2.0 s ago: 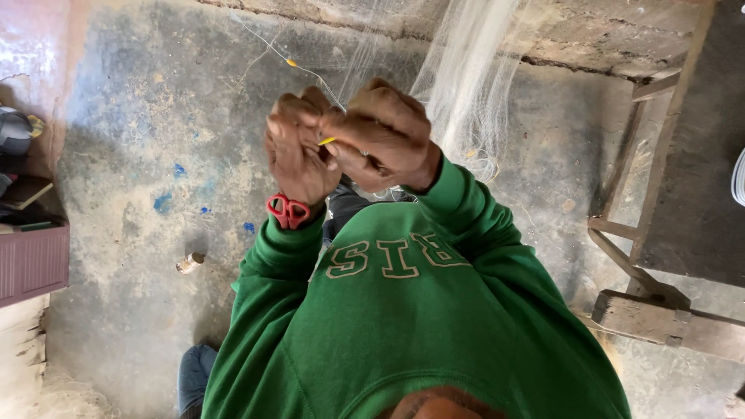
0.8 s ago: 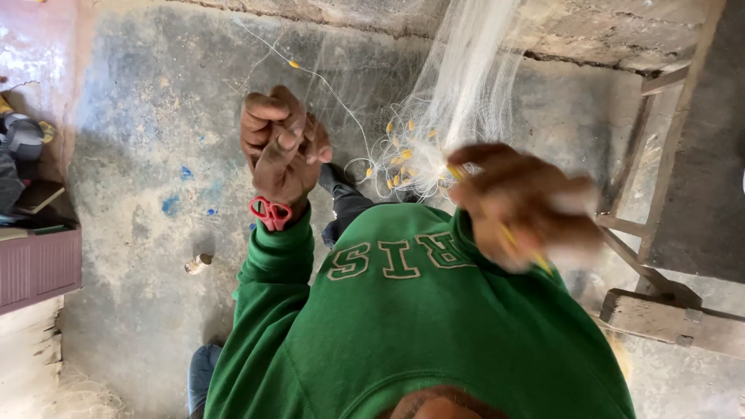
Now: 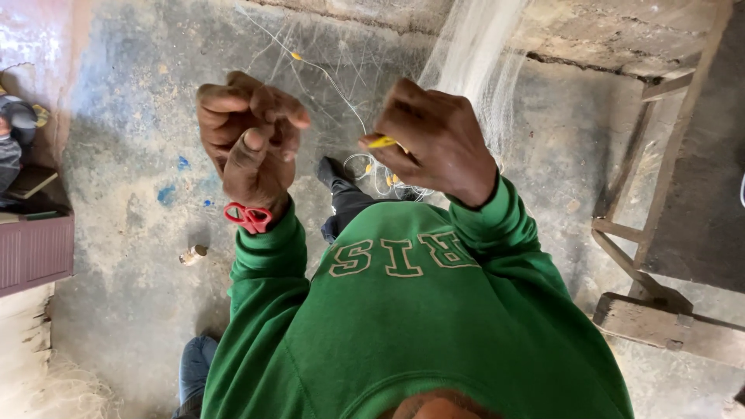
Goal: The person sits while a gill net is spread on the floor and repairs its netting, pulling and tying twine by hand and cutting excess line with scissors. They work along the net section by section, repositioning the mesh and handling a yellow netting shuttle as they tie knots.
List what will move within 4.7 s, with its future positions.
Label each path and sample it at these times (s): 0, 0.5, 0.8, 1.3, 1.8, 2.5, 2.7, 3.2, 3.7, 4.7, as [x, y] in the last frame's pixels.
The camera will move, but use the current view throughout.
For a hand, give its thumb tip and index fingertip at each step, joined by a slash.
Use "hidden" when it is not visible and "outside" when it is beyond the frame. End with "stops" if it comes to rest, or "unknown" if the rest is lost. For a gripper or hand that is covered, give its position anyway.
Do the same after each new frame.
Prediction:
yellow netting shuttle: [382, 142] [394, 148] [388, 147] [389, 145] [388, 134] [347, 67] [350, 89] [318, 229] [345, 231] [358, 132]
red-handled scissors: [249, 219] [251, 225] [254, 223] [249, 221] [258, 230] [270, 240] [270, 238] [284, 216] [304, 219] [306, 224]
white gill net with yellow floats: [466, 76] [467, 75] [463, 75] [460, 74] [461, 72] [500, 35] [500, 52] [461, 99] [463, 103] [470, 93]
left hand: [258, 131]/[244, 106] [260, 124]/[226, 105] [259, 103]/[225, 101] [258, 102]/[225, 96] [258, 135]/[238, 121] [285, 165]/[256, 143] [284, 161]/[257, 137] [333, 128]/[289, 112] [299, 144]/[294, 104] [307, 135]/[311, 129]
right hand: [357, 137]/[381, 137] [366, 146]/[389, 141] [359, 148]/[381, 135] [358, 148]/[378, 133] [375, 158]/[369, 118] [371, 54]/[376, 68] [359, 83]/[370, 83] [314, 267]/[320, 269] [357, 197]/[346, 219] [349, 134]/[359, 122]

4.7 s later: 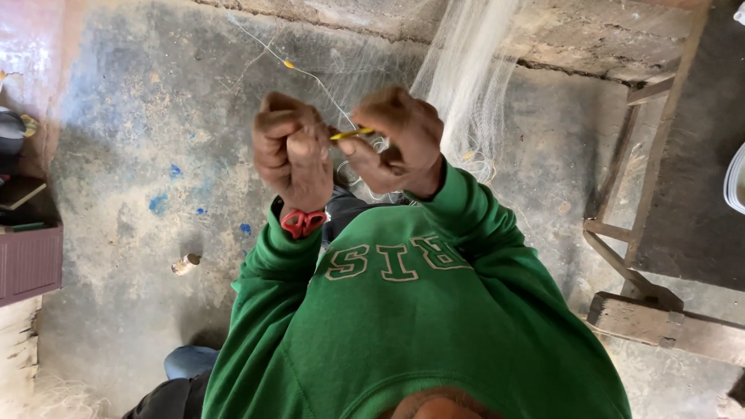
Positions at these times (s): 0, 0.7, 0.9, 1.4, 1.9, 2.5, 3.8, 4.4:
yellow netting shuttle: [352, 134] [379, 233] [364, 218] [341, 103] [332, 119] [443, 193] hidden [316, 238]
red-handled scissors: [302, 225] [295, 208] [300, 205] [289, 211] [285, 220] [280, 205] [279, 212] [270, 201]
white gill net with yellow floats: [460, 93] [454, 102] [462, 100] [465, 83] [457, 88] [443, 98] [461, 85] [442, 101]
left hand: [302, 137]/[306, 131] [345, 120]/[328, 125] [342, 133]/[339, 120] [307, 136]/[330, 115] [293, 134]/[333, 126] [328, 105]/[318, 118] [289, 108]/[333, 110] [313, 105]/[310, 121]
right hand: [343, 135]/[352, 124] [359, 288]/[351, 297] [333, 270]/[321, 272] [346, 109]/[355, 105] [340, 116]/[350, 115] [450, 214]/[458, 224] [358, 103]/[318, 73] [315, 274]/[305, 276]

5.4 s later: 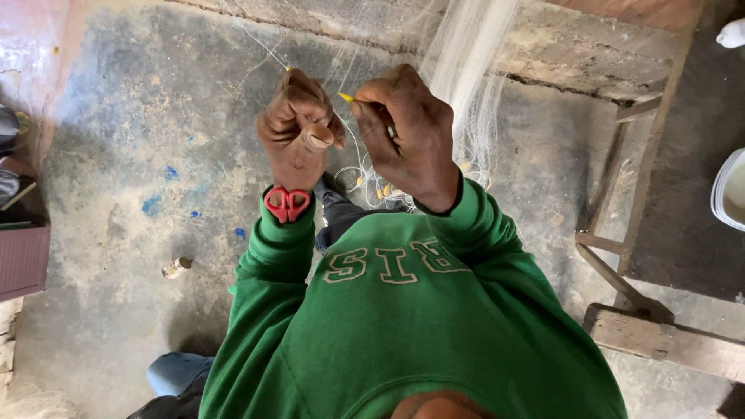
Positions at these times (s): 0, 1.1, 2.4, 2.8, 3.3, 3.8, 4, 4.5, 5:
yellow netting shuttle: [347, 98] [494, 154] [250, 152] [239, 135] [264, 123] [280, 114] [241, 125] [215, 133] [217, 137]
red-handled scissors: [286, 206] [269, 204] [251, 223] [229, 206] [241, 193] [300, 216] [325, 225] [403, 142] [396, 164]
white gill net with yellow floats: [463, 91] [442, 98] [448, 107] [445, 108] [443, 103] [455, 91] [445, 87] [440, 81] [438, 80]
left hand: [333, 133]/[322, 124] [301, 103]/[300, 115] [211, 143]/[284, 130] [178, 117]/[246, 123] [217, 106]/[283, 110] [230, 96]/[294, 110] [190, 99]/[252, 111] [170, 115]/[236, 130] [178, 115]/[249, 171]
right hand: [358, 100]/[360, 102] [532, 167]/[532, 167] [290, 165]/[278, 153] [260, 229]/[240, 220] [252, 220]/[260, 204] [272, 221]/[275, 173] [346, 186]/[340, 177] [410, 168]/[388, 145] [396, 181]/[396, 178]

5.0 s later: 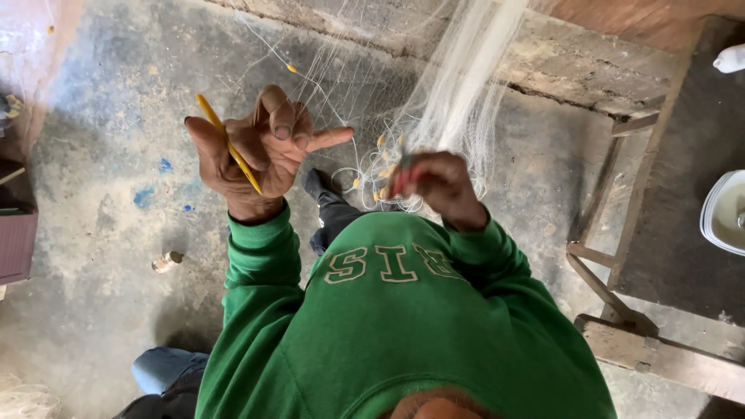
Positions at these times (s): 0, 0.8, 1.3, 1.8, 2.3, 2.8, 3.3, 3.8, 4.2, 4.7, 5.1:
yellow netting shuttle: [229, 144] [218, 129] [223, 138] [218, 143] [215, 145] [216, 152] [214, 154] [214, 153] [214, 152] [210, 152] [189, 104]
red-handled scissors: [403, 175] [419, 280] [393, 161] [361, 136] [359, 135] [360, 140] [361, 136] [360, 137] [358, 140] [358, 140] [341, 244]
left hand: [191, 121]/[259, 180] [173, 98]/[247, 157] [171, 112]/[250, 155] [170, 118]/[249, 163] [165, 119]/[245, 165] [168, 126]/[247, 174] [166, 122]/[247, 186] [167, 122]/[241, 185] [167, 123]/[241, 184] [164, 122]/[241, 185] [150, 69]/[211, 126]
right hand: [402, 192]/[403, 188] [429, 279]/[407, 278] [423, 207]/[379, 183] [394, 180]/[356, 157] [384, 180]/[354, 156] [383, 186]/[355, 161] [387, 181]/[357, 157] [384, 182]/[354, 151] [376, 183]/[356, 152] [376, 183]/[363, 156] [353, 248]/[334, 231]

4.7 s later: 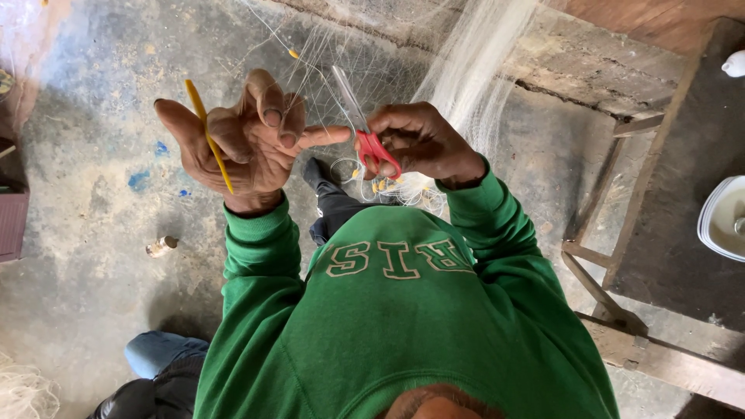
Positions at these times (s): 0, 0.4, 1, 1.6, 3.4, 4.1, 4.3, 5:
yellow netting shuttle: [209, 136] [188, 84] [209, 88] [258, 102] [230, 128] [309, 128] [319, 179] hidden
red-handled scissors: [363, 129] [343, 236] [308, 160] hidden [281, 210] [88, 158] [107, 148] [225, 133]
white gill net with yellow floats: [462, 87] [467, 98] [465, 91] [478, 96] [511, 126] [388, 117] [365, 134] [420, 141]
left hand: [161, 102]/[242, 172] [147, 45]/[211, 109] [158, 52]/[230, 82] [212, 56]/[283, 98] [124, 87]/[245, 108] outside [67, 3]/outside outside
right hand: [380, 175]/[367, 146] [354, 240]/[335, 223] [329, 156]/[309, 152] [292, 190]/[289, 169] [357, 143]/[324, 144] [289, 117]/[304, 123] [306, 158]/[304, 157] [364, 189]/[333, 168]

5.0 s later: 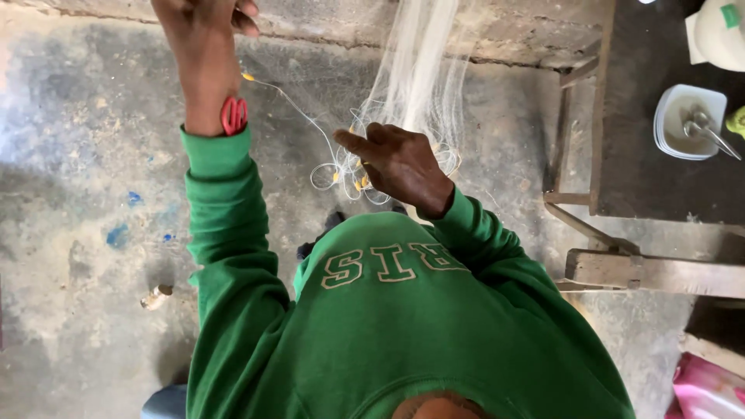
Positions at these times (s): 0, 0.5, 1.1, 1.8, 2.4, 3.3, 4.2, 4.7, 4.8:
yellow netting shuttle: hidden hidden hidden hidden [364, 117] hidden hidden [362, 134] [372, 148]
red-handled scissors: [234, 116] [265, 186] [265, 218] [217, 221] [146, 245] hidden [191, 260] [117, 250] [115, 243]
white gill net with yellow floats: [417, 84] [432, 93] [444, 112] [460, 109] [449, 93] [445, 109] [441, 116] [437, 93] [437, 91]
left hand: outside [284, 72]/[299, 81] [245, 110]/[247, 134] [177, 92]/[176, 104] [54, 118]/[78, 109] unknown
right hand: [371, 150]/[340, 132] [344, 176]/[314, 154] [312, 188]/[273, 176] [299, 181]/[267, 160] [352, 110]/[364, 114] [350, 202]/[318, 200] [295, 210]/[268, 194] [344, 129]/[355, 122] [352, 141]/[361, 134]

